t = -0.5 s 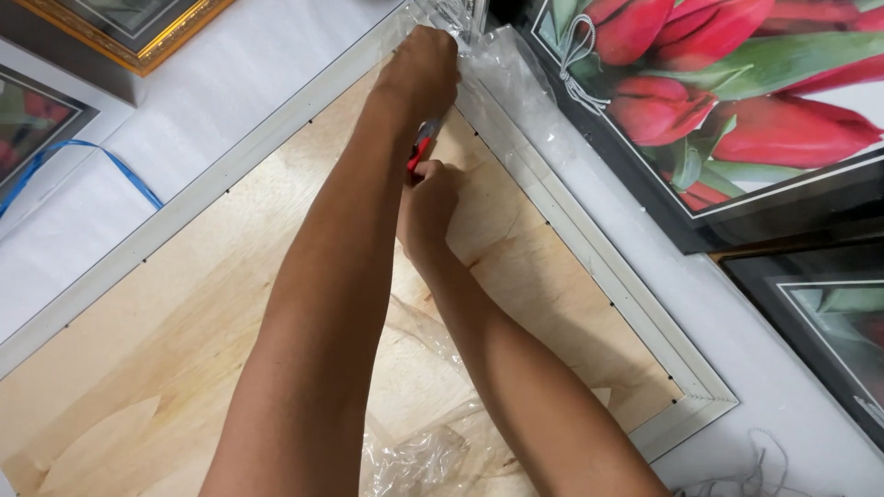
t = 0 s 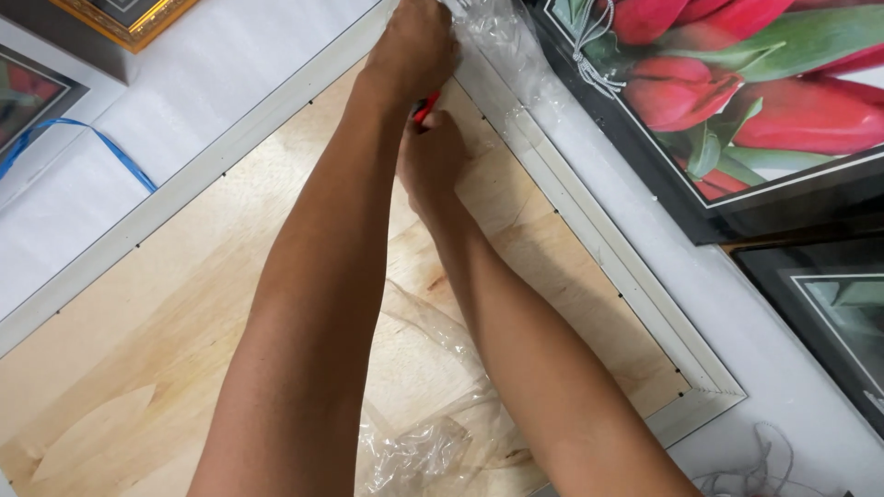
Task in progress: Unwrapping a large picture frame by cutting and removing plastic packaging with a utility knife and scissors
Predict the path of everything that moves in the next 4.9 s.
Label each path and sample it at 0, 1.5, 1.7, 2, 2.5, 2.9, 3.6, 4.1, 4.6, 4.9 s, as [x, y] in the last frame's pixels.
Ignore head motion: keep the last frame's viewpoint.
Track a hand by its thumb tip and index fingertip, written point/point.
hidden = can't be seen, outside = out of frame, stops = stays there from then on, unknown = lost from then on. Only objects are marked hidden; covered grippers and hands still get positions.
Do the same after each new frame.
red utility knife: [425, 106] [409, 117] [458, 182] [549, 355] [573, 261] stops
clear plastic wrap: [421, 387] hidden [396, 379] [390, 413] outside outside outside outside outside outside
right hand: [411, 119]/[411, 130] [417, 138]/[417, 141] [476, 212]/[478, 209] [560, 405]/[560, 384] outside/[435, 429] outside outside outside outside outside

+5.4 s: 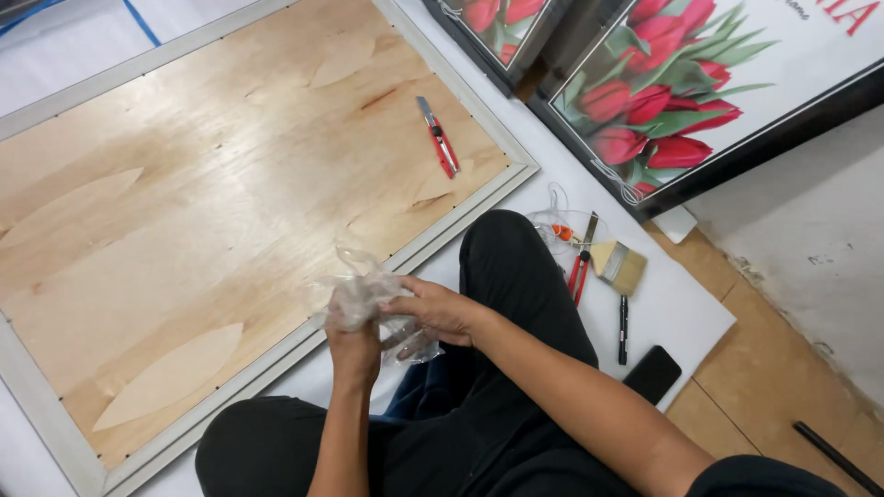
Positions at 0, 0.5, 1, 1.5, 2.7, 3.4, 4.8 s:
red utility knife: [438, 135] [438, 135] [438, 135] [438, 135] [476, 154] [564, 221] [541, 226]
clear plastic wrap: [373, 304] [450, 280] [596, 236] [669, 313] [695, 250] stops
left hand: [370, 293]/[369, 285] [452, 302]/[424, 262] [441, 304]/[388, 264] [643, 317]/[656, 269] [565, 247]/[565, 243] [527, 188]/[526, 180] [529, 176]/[531, 174]
right hand: [383, 306]/[386, 275] [444, 285]/[432, 274] [603, 237]/[593, 233] [719, 329]/[712, 288] [496, 158]/[498, 155] [568, 212]/[570, 209] [551, 211]/[551, 202]

